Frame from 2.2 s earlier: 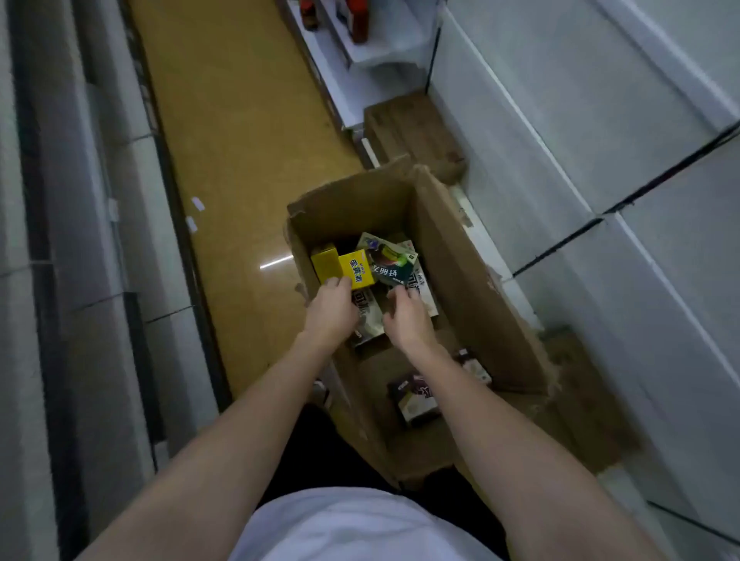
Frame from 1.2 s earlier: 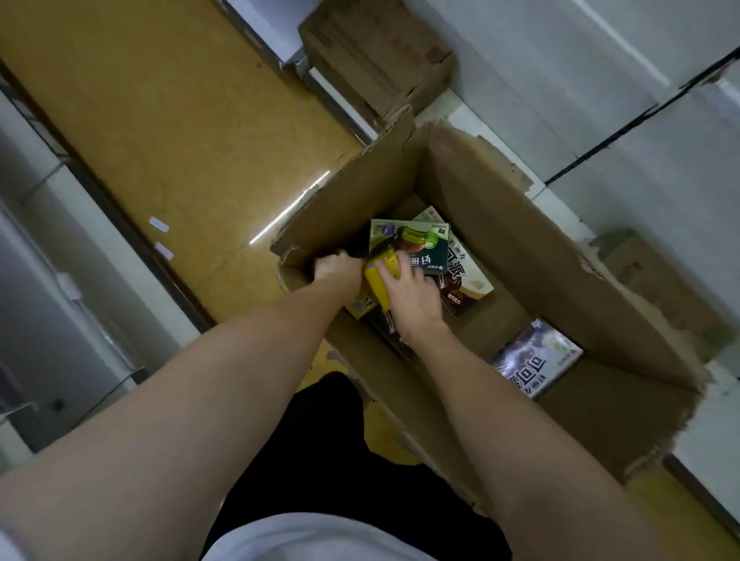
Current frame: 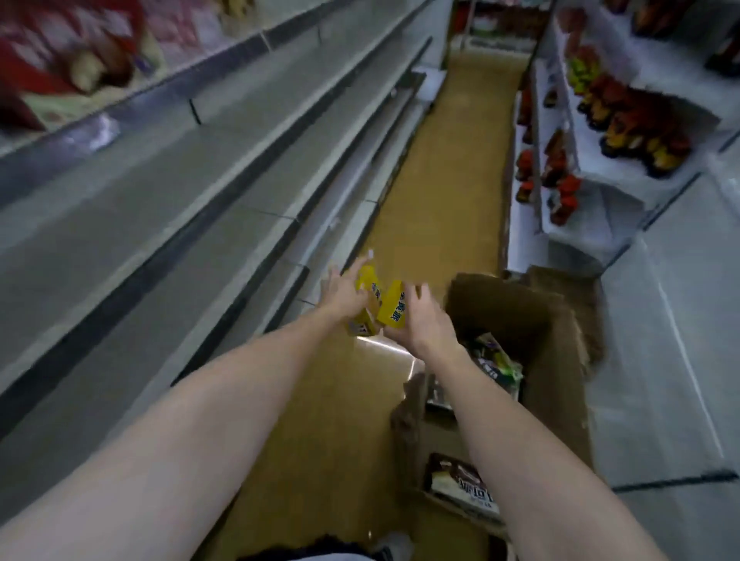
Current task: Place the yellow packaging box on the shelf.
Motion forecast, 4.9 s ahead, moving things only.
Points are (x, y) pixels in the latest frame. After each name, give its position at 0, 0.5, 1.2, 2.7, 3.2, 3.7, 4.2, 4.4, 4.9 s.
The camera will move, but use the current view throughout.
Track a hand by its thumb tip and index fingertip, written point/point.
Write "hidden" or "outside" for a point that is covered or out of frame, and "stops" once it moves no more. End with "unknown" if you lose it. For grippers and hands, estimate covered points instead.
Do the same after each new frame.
yellow egg-yolk pie box: (368, 296) (170, 356) outside hidden hidden hidden hidden hidden hidden
yellow egg-yolk pie box: (393, 304) (193, 385) outside hidden hidden hidden hidden hidden hidden
left hand: (370, 294)/(363, 258) (173, 352)/(154, 339) outside unknown
right hand: (379, 329)/(402, 288) (171, 385)/(216, 327) outside unknown

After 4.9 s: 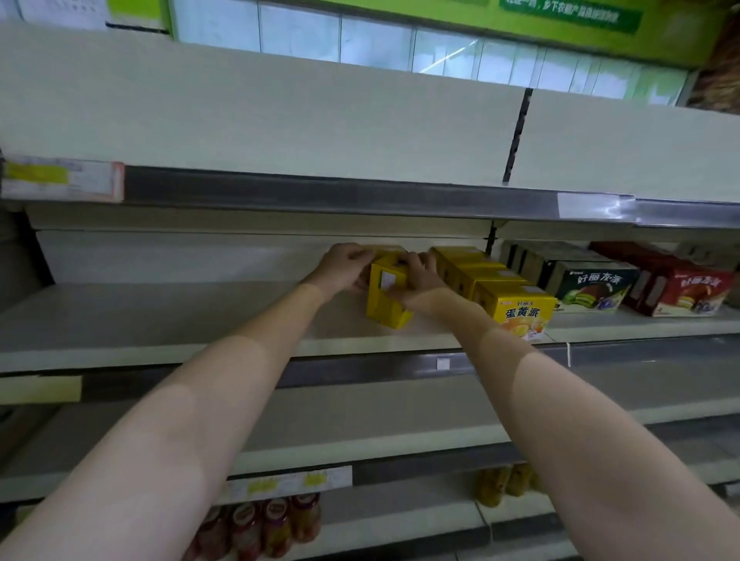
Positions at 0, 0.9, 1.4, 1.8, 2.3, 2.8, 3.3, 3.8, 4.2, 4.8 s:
left hand: (370, 254)/(374, 265) (375, 294)/(364, 274) (360, 305)/(370, 274) (360, 268)/(352, 269) (372, 291)/(366, 279) (369, 297)/(363, 270) (371, 288)/(368, 265) (371, 285)/(367, 265) (368, 296)/(357, 295) (442, 333)/(455, 343)
right hand: (387, 290)/(400, 257) (402, 297)/(408, 290) (427, 295)/(422, 292) (412, 295)/(412, 291) (407, 288)/(411, 299) (408, 295)/(412, 293) (409, 295)/(414, 265) (409, 289)/(413, 264) (417, 294)/(426, 280) (486, 343)/(486, 339)

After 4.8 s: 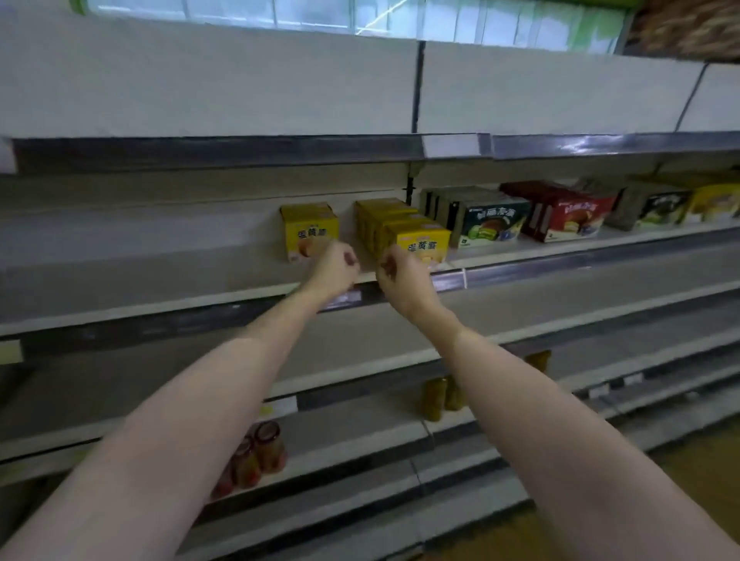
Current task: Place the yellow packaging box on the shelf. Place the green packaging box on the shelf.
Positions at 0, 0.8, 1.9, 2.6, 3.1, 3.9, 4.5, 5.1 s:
left hand: (350, 269)/(358, 275) outside outside outside outside outside outside outside
right hand: (384, 272)/(384, 269) outside outside outside outside outside outside outside

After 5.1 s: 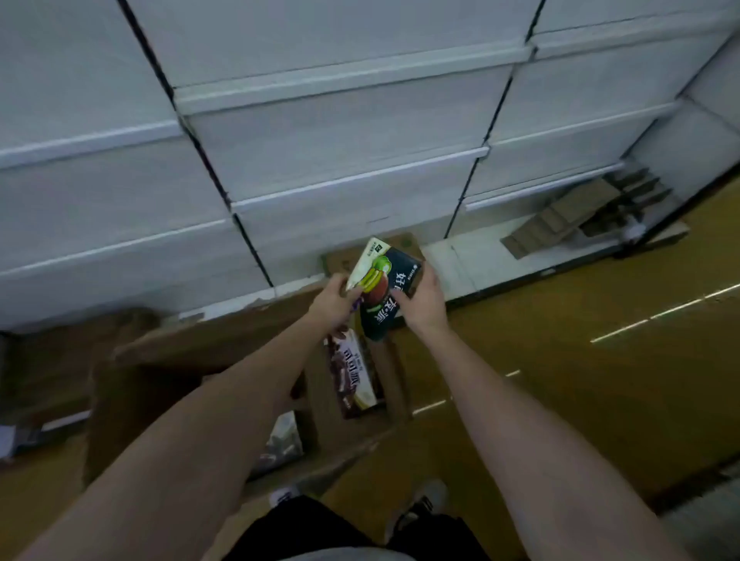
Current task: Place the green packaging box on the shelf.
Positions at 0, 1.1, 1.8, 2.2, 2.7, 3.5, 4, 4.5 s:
dark green pie box: (383, 286) outside outside outside outside hidden hidden hidden
left hand: (360, 288)/(351, 283) outside outside outside unknown
right hand: (394, 292)/(420, 270) outside outside outside unknown

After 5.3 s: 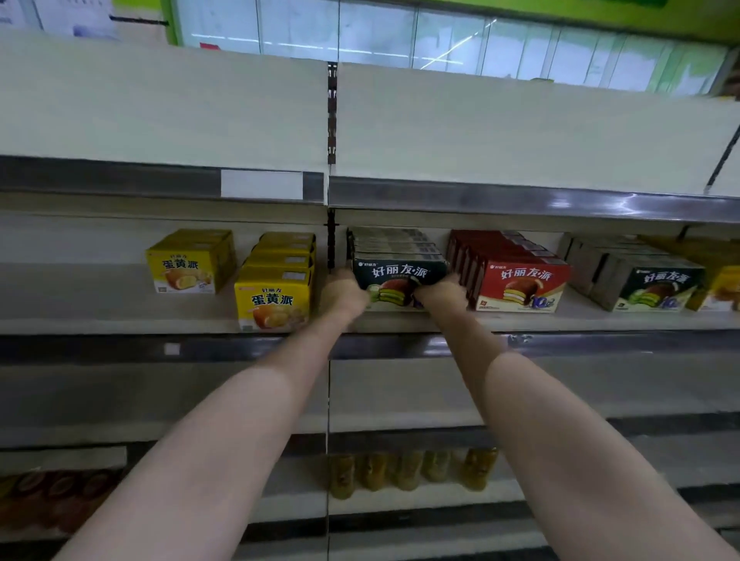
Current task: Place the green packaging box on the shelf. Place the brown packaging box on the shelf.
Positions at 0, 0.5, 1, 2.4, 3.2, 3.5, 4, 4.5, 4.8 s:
left hand: (367, 293)/(352, 280) (446, 307)/(446, 315) (734, 474)/(728, 482) outside outside outside outside unknown
right hand: (413, 290)/(452, 282) (485, 306)/(487, 305) outside outside outside outside outside unknown

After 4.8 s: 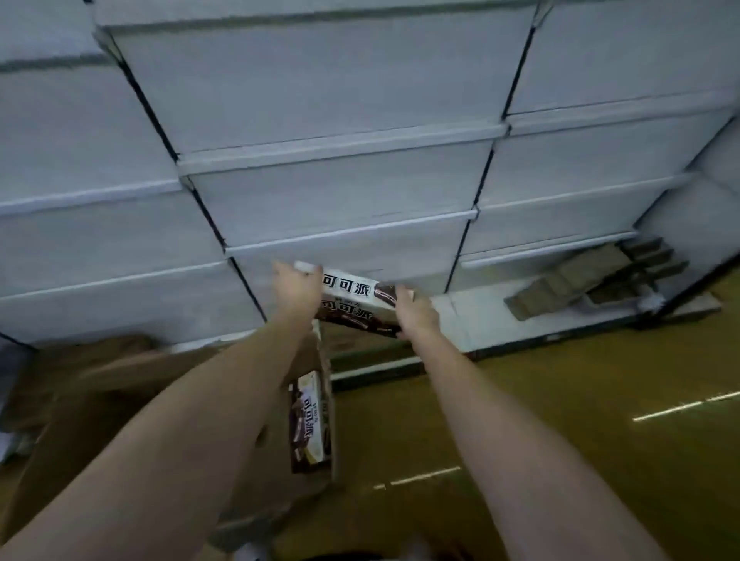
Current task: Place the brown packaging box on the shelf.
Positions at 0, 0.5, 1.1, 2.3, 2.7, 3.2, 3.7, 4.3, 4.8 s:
brown and cream cocoa pie box: (354, 301) (605, 296) outside outside outside hidden hidden hidden hidden
left hand: (319, 263)/(286, 268) (591, 247)/(570, 250) outside outside outside unknown
right hand: (398, 284)/(405, 302) (693, 310)/(673, 331) outside unknown

